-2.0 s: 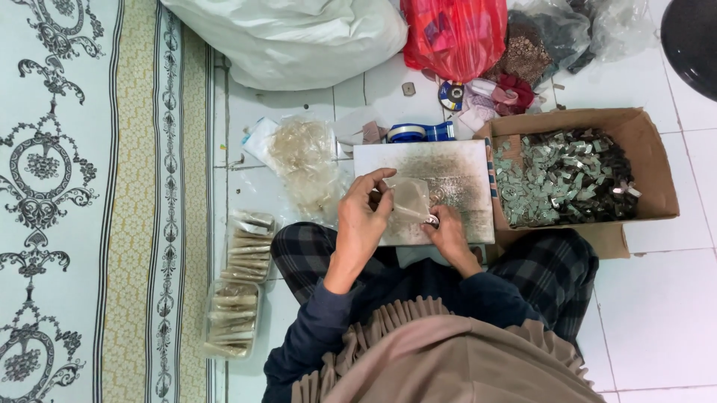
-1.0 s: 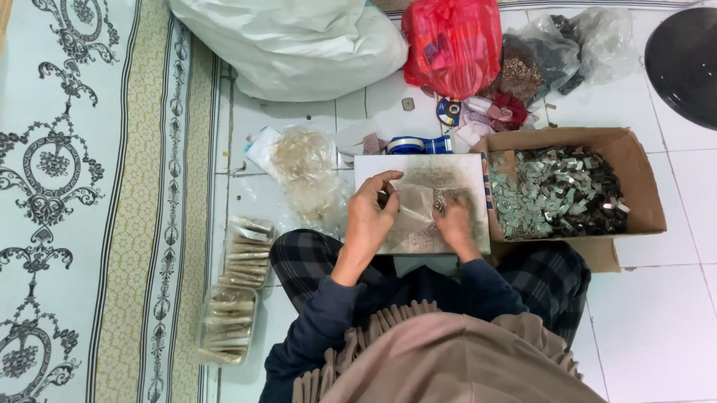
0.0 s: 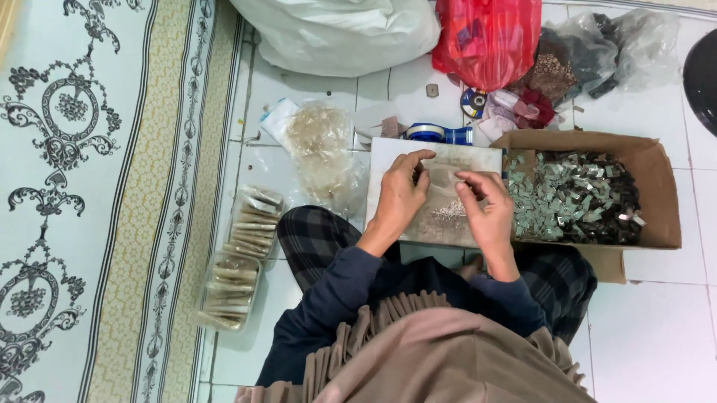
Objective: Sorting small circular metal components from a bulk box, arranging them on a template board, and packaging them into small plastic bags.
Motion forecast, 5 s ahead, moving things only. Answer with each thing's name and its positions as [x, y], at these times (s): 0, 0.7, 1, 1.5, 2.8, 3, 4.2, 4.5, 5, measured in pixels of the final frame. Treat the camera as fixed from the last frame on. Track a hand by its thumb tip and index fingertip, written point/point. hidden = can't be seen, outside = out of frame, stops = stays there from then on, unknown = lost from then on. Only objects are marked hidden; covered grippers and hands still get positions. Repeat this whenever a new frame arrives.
small clear plastic bag: [441, 181] [421, 172] [419, 176] [454, 179] [414, 200] [415, 203] [407, 197] [412, 196] [414, 203]
left hand: [424, 173]/[432, 153] [391, 171]/[394, 158] [369, 197]/[374, 192] [378, 197]/[385, 175] [388, 196]/[400, 187] [389, 218]/[407, 206] [401, 229]/[404, 217] [408, 222]/[405, 218] [400, 209]/[399, 204]
right hand: [456, 186]/[457, 174] [414, 186]/[411, 182] [413, 178]/[406, 165] [502, 171]/[487, 184] [428, 234]/[423, 223] [427, 243]/[419, 233] [416, 206]/[424, 201] [408, 232]/[413, 209] [424, 212]/[426, 199]

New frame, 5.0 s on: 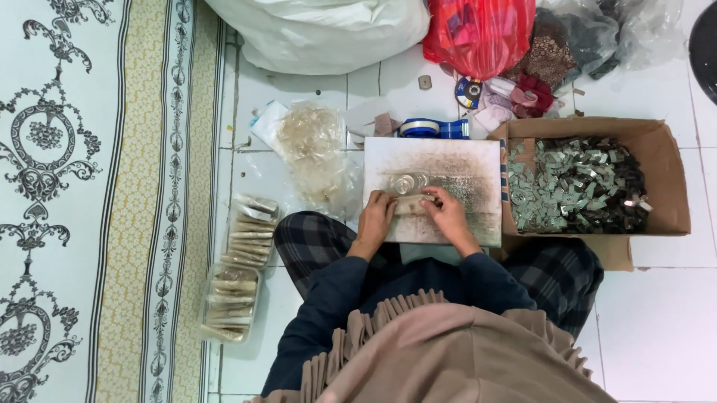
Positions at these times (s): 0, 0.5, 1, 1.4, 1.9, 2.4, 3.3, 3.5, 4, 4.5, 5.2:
right hand: [420, 204]/[422, 191] [419, 207]/[420, 196] [423, 204]/[426, 201] [419, 207]/[423, 195] [421, 203]/[425, 197] [421, 203]/[420, 198] [434, 183]/[441, 181] [454, 149]/[456, 144] [455, 137]/[456, 134] [456, 139]/[456, 134] [470, 133]/[474, 131]

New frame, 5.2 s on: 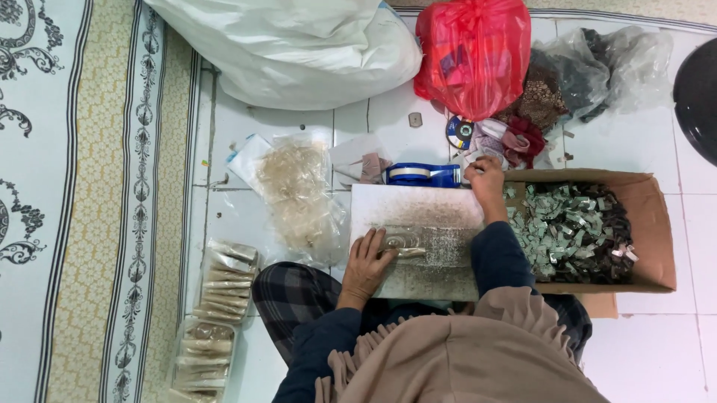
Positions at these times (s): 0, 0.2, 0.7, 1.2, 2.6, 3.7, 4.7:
small clear plastic bag: [407, 245] [407, 245] [406, 245] [401, 240] [385, 249] [221, 303] [207, 321]
left hand: [394, 253]/[393, 251] [394, 252]/[393, 251] [396, 251]/[392, 251] [395, 245]/[391, 245] [382, 251]/[376, 247] [211, 295]/[206, 283] [387, 251]/[381, 247]
right hand: [465, 171]/[469, 169] [467, 171]/[471, 172] [475, 162]/[476, 161] [414, 249]/[416, 243] [402, 257]/[401, 244] [248, 303]/[240, 297] [335, 172]/[360, 179]

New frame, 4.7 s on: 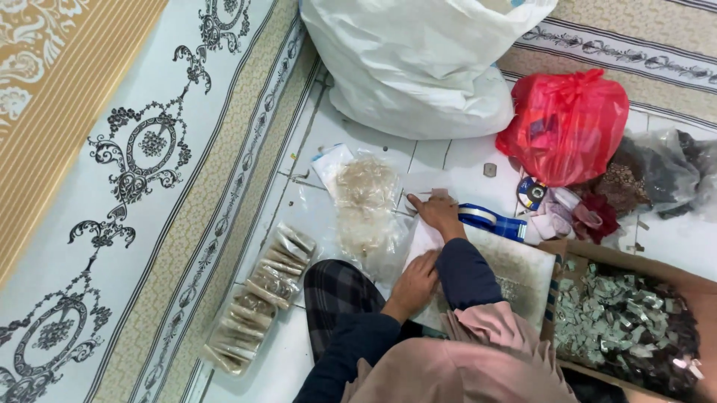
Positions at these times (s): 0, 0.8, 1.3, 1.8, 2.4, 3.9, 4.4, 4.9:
pinkish wiping cloth: [439, 198] [432, 200] [436, 249] [434, 303] [427, 294] [429, 182] stops
left hand: [440, 276]/[436, 271] [440, 278]/[436, 270] [441, 277]/[444, 268] [454, 302]/[451, 288] [445, 297]/[443, 292] [539, 295]/[538, 306] [503, 310]/[501, 311] [539, 320]/[539, 321]
right hand: [410, 192]/[425, 207] [410, 186]/[419, 201] [537, 290]/[470, 265] [453, 314]/[445, 282] [447, 316]/[444, 293] [570, 313]/[570, 299] [543, 316]/[550, 304] [566, 307]/[565, 305]

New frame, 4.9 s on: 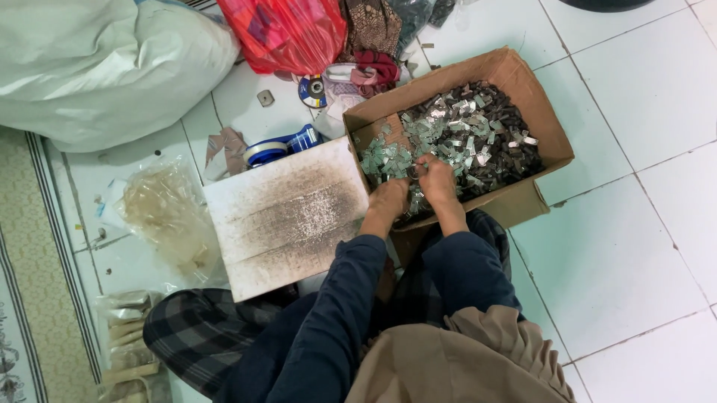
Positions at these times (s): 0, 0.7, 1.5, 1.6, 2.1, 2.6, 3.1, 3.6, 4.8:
round metal disc: hidden [319, 184] [298, 190] stops
round metal disc: [420, 169] [381, 159] [315, 185] stops
round metal disc: hidden hidden hidden hidden hidden [401, 148] [394, 137] [402, 134] [316, 214]
left hand: [399, 196]/[404, 196] [317, 184]/[318, 187] [397, 172]/[406, 163] [413, 178]/[424, 169] [407, 181]/[421, 167] [411, 150]/[406, 146] [404, 137]/[400, 134] [403, 134]/[398, 134] [329, 209]/[323, 209]
right hand: [418, 167]/[418, 165] [393, 155]/[389, 146] [435, 150]/[431, 143] [462, 159]/[459, 153] [452, 174]/[442, 171] [421, 204]/[416, 198] [402, 200]/[400, 196] [417, 164]/[414, 162] [419, 180]/[414, 175]

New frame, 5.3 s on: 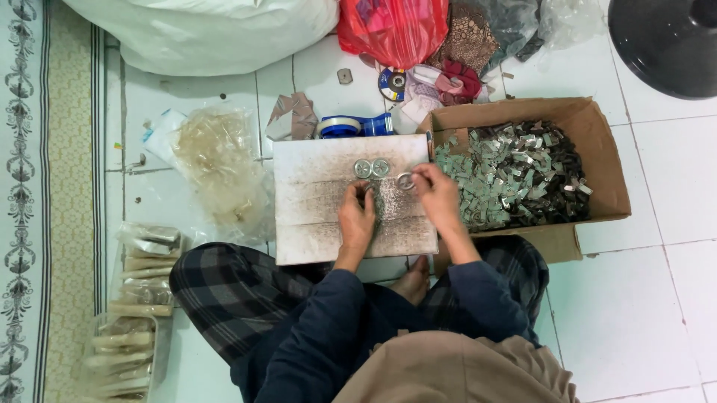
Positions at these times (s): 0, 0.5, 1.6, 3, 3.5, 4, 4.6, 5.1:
round metal disc: [406, 181] [380, 186] stops
round metal disc: hidden hidden hidden [437, 183] [367, 203] [365, 206] [356, 206] [356, 206]
round metal disc: hidden hidden hidden [461, 182] [384, 202] [383, 205] [372, 204] [372, 204]
left hand: [371, 191]/[367, 187] [370, 188]/[368, 173] [434, 193]/[437, 195] [435, 186]/[435, 183] [364, 208]/[360, 206] [366, 211]/[356, 205] [454, 209]/[454, 207] [442, 213]/[440, 220]
right hand: [413, 176]/[411, 171] [391, 175]/[392, 167] [467, 201]/[468, 196] [470, 185]/[471, 174] [390, 204]/[386, 191] [386, 204]/[387, 192] [479, 205]/[479, 199] [480, 208]/[479, 198]

